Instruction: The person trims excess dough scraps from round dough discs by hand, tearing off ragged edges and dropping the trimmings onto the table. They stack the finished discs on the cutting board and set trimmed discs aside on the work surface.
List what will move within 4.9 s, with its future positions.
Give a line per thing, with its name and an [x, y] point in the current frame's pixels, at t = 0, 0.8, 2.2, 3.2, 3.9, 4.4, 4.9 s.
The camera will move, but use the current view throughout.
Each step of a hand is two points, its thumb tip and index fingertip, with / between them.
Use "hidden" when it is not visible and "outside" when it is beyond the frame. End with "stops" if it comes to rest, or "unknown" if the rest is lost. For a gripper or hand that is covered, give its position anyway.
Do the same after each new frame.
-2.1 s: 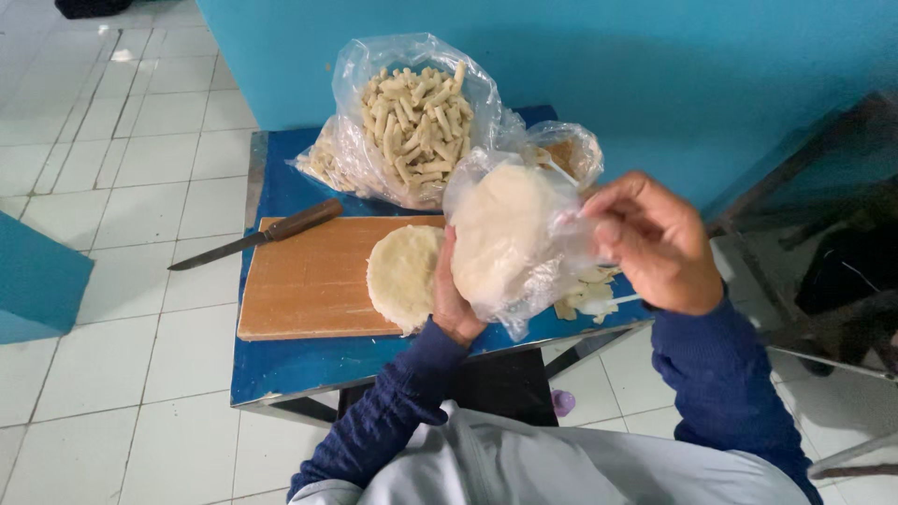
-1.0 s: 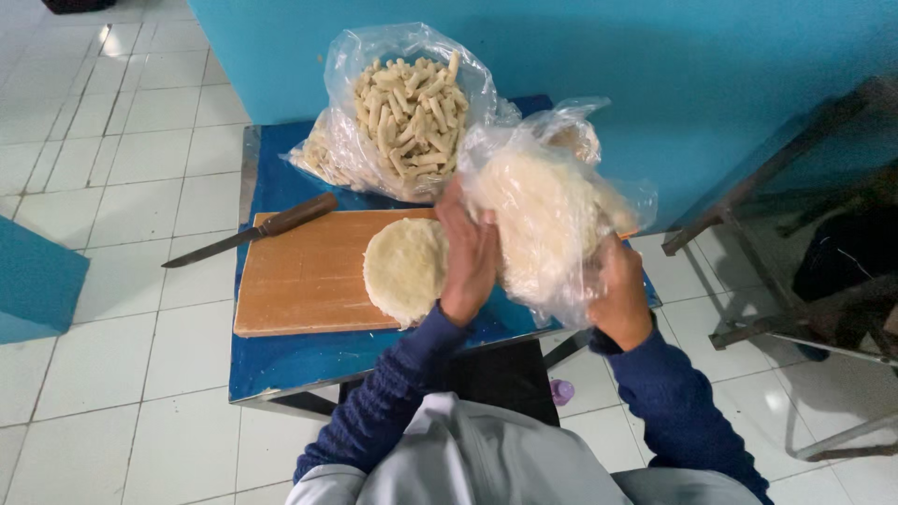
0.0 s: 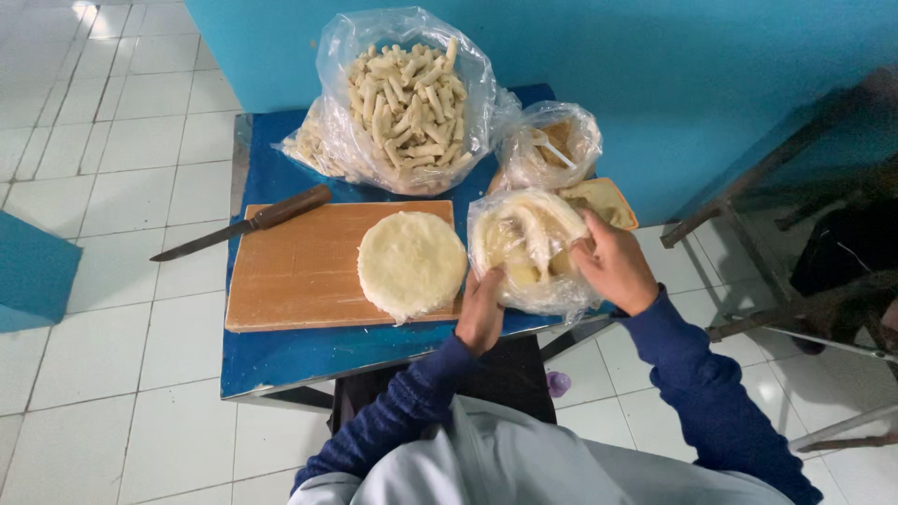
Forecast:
clear plastic bag: [533, 260] [543, 268] [525, 289] stops
stack of round dough discs: [529, 238] [636, 178] [509, 227] [405, 208] [391, 225] [382, 236] [284, 281]
thin dough disc: hidden hidden hidden hidden [403, 213] [406, 201] [440, 228]
left hand: [500, 262]/[503, 234] [504, 273]/[479, 240] [426, 249]/[411, 211] [396, 244]/[380, 210] [394, 257]/[370, 222] [365, 282]/[336, 239] [262, 331]/[246, 293]
right hand: [574, 247]/[579, 212] [667, 180]/[671, 140] [546, 215]/[535, 189] [426, 236]/[428, 229] [403, 195]/[419, 183] [444, 140]/[457, 139] [419, 219]/[428, 199]

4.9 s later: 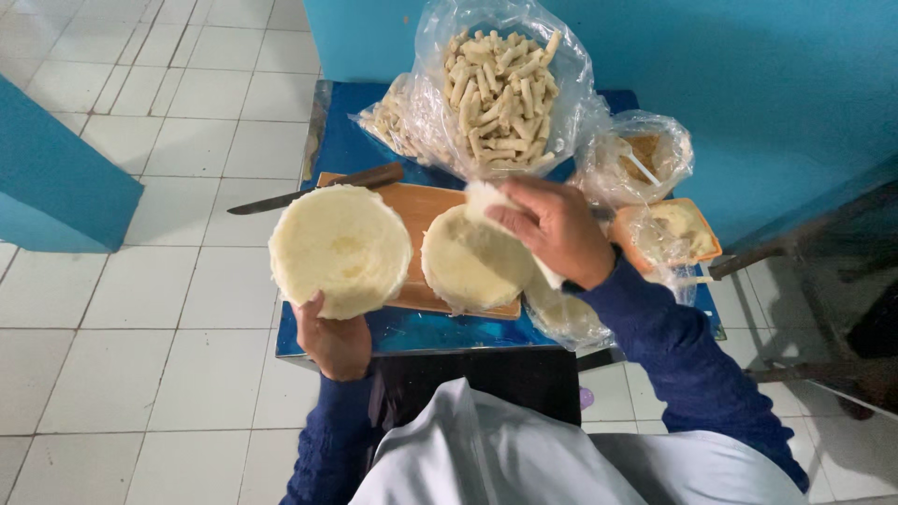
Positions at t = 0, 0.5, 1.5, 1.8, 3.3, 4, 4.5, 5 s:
stack of round dough discs: [340, 251] [315, 259] [337, 250] [374, 227] [459, 227] [448, 237] [377, 237] [360, 235]
thin dough disc: [508, 224] [472, 257] [472, 251] [475, 264] stops
thin dough disc: hidden hidden hidden hidden hidden [476, 226] [469, 214] [584, 215]
left hand: [314, 296]/[302, 256] [291, 304]/[284, 268] [310, 295]/[310, 256] [348, 272]/[351, 232] [479, 283]/[429, 227] [440, 268]/[425, 239] [343, 262]/[358, 230] [315, 254]/[329, 222]
right hand: [489, 213]/[500, 194] [473, 229]/[468, 213] [495, 243]/[478, 194] [485, 257]/[471, 220] [474, 255]/[471, 250] [517, 205]/[509, 207] [534, 159]/[518, 147] [609, 159]/[602, 161]

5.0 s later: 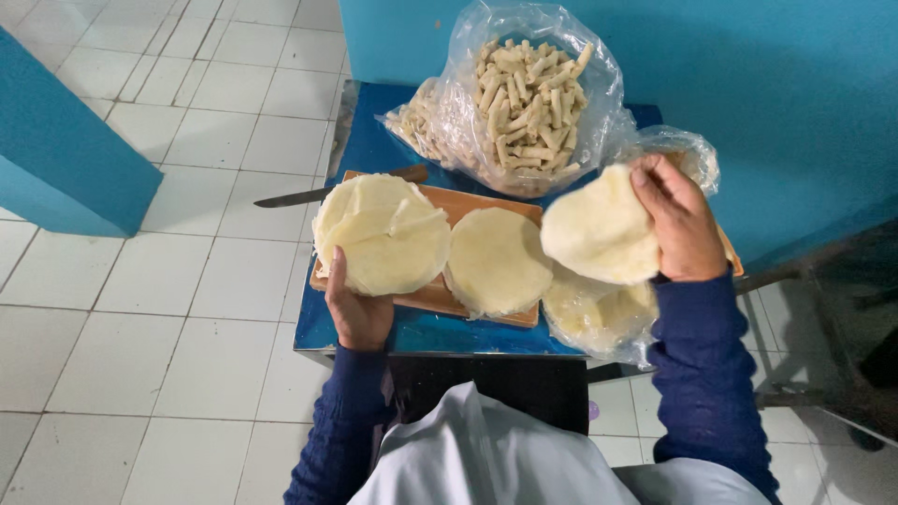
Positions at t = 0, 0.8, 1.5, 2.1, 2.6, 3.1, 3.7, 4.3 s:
stack of round dough discs: [380, 234] [400, 250] [371, 245] stops
thin dough disc: [603, 227] [452, 208] [496, 263] [494, 261] [498, 258] [585, 271] [585, 271] [541, 294]
left hand: [334, 251]/[349, 220] [373, 251]/[387, 223] [353, 234]/[315, 206] [459, 298]/[466, 259] [456, 273]/[466, 268] [502, 335]/[516, 275] [587, 302]/[571, 280] [538, 302]/[539, 290]
right hand: [633, 173]/[625, 175] [477, 191]/[476, 187] [500, 215]/[504, 213] [506, 291]/[506, 256] [505, 274]/[504, 268] [581, 303]/[586, 283] [604, 263]/[598, 265] [567, 293]/[556, 294]

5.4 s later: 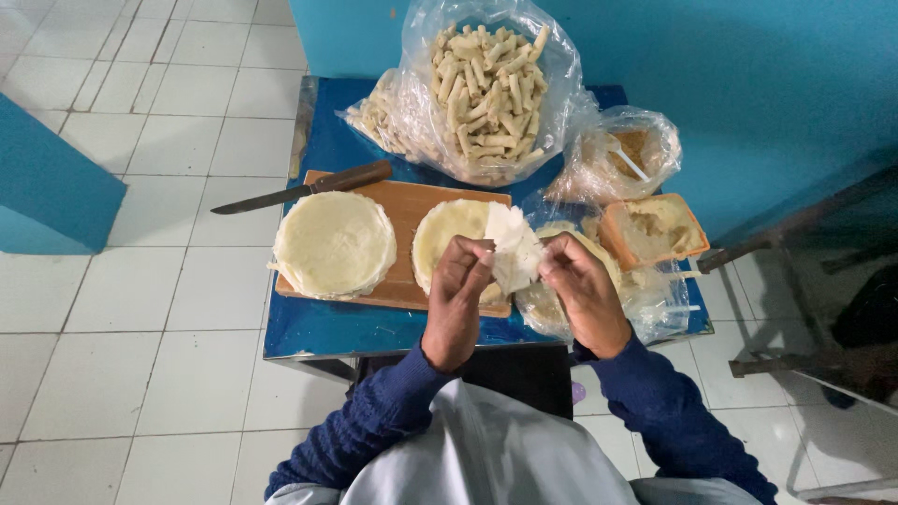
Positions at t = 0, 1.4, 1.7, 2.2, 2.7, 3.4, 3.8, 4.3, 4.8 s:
thin dough disc: [514, 250] [497, 230] [488, 246] [493, 249] [486, 240] [487, 252] [555, 233] [469, 250] [468, 254]
thin dough disc: hidden hidden hidden hidden hidden [444, 226] [353, 230] [249, 241] [360, 204]
left hand: [491, 257]/[492, 255] [474, 220]/[457, 204] [501, 224]/[476, 212] [480, 214]/[480, 211] [497, 226]/[471, 216] [424, 197]/[438, 187] [308, 209]/[330, 197] [213, 244]/[229, 214] [337, 200]/[367, 175]
right hand: [542, 265]/[543, 265] [530, 195]/[532, 196] [513, 217]/[513, 215] [496, 222]/[501, 212] [504, 222]/[511, 220] [532, 247]/[517, 237] [600, 225]/[592, 217] [466, 307]/[456, 265] [474, 312]/[462, 274]

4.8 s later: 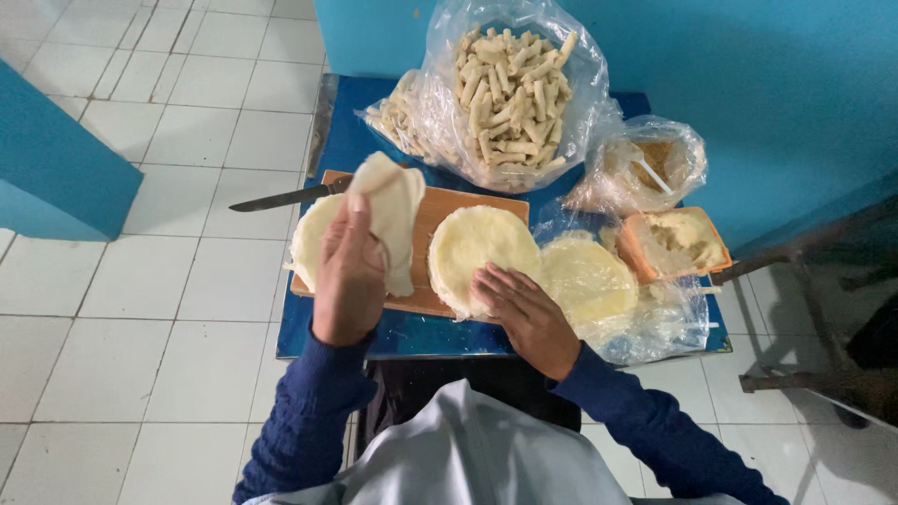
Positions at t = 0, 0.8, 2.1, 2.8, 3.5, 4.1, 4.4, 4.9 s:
stack of round dough discs: [330, 245] [330, 245] [365, 230] [483, 234] [555, 236] [557, 258] [560, 260] [548, 264]
thin dough disc: [389, 217] [491, 259] [489, 268] stops
left hand: [355, 203]/[385, 178] [463, 232]/[469, 206] [323, 236]/[299, 219] [436, 219]/[454, 197] [530, 256]/[516, 235] [550, 283]/[527, 259] [553, 292]/[531, 265] [529, 280]/[526, 266]
right hand: [486, 318]/[475, 280] [513, 243]/[525, 217] [440, 265]/[445, 207] [527, 166]/[519, 151] [541, 271]/[549, 247] [555, 282]/[556, 279] [555, 281]/[560, 275] [591, 269]/[591, 264]

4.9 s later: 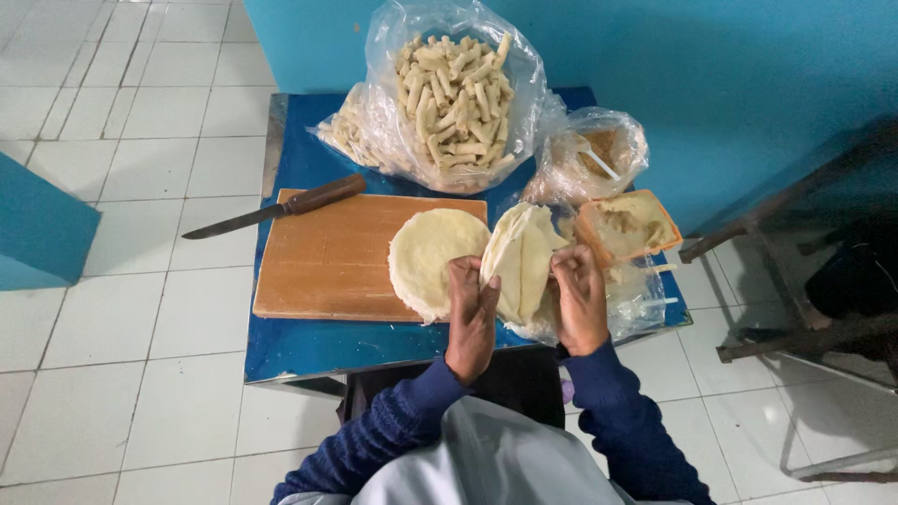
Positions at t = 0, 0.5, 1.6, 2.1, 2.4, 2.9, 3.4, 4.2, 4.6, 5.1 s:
stack of round dough discs: [512, 260] [506, 259] [300, 272] stops
thin dough disc: [536, 261] [536, 248] [520, 231] [452, 240] [456, 233] [471, 244] [478, 246] [515, 218] [458, 299] [447, 266]
thin dough disc: hidden hidden hidden hidden hidden hidden [452, 239] [319, 274] [303, 287] [344, 248]
left hand: [496, 277]/[492, 264] [486, 272]/[481, 260] [464, 315]/[433, 270] [455, 232]/[453, 225] [462, 246]/[457, 236] [448, 245]/[451, 241] [451, 222]/[451, 213] [283, 248]/[297, 232] [279, 256]/[299, 234] [322, 231]/[338, 208]
right hand: [556, 260]/[556, 255] [534, 238]/[544, 240] [531, 188]/[503, 191] [469, 251]/[479, 228] [479, 245]/[480, 238] [498, 225]/[495, 232] [473, 211]/[484, 209] [531, 175]/[532, 175] [447, 255]/[449, 246] [433, 217]/[437, 208]

